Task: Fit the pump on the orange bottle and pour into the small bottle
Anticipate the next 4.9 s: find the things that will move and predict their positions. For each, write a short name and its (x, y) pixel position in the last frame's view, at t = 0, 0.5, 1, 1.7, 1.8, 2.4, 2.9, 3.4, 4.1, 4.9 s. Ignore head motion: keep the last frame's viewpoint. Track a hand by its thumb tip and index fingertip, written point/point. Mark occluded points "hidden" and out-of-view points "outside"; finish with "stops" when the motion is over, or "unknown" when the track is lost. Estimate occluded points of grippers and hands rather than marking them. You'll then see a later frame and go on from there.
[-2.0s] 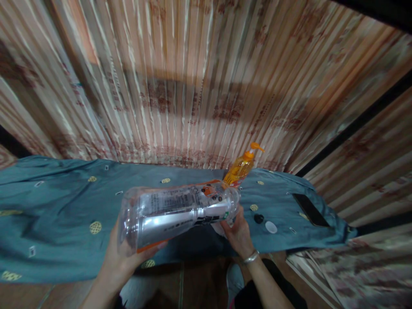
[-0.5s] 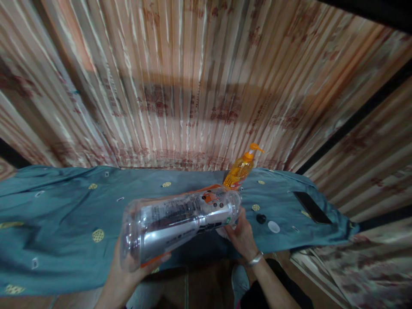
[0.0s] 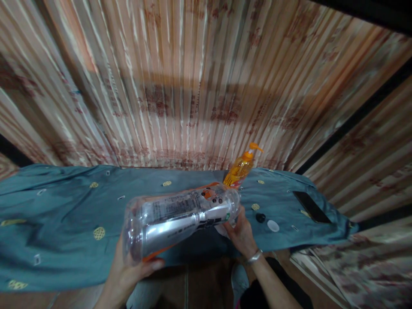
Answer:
large clear plastic bottle with silver label: (182, 220) (181, 221) (182, 220) (183, 220) (184, 220) (184, 220) (184, 219) (182, 219) (179, 219) (175, 226)
left hand: (164, 251)/(149, 210) (169, 252)/(149, 207) (168, 253)/(149, 207) (171, 252)/(151, 207) (173, 253)/(152, 207) (175, 252)/(153, 208) (173, 251)/(153, 212) (172, 250)/(152, 212) (171, 250)/(150, 205) (158, 254)/(137, 219)

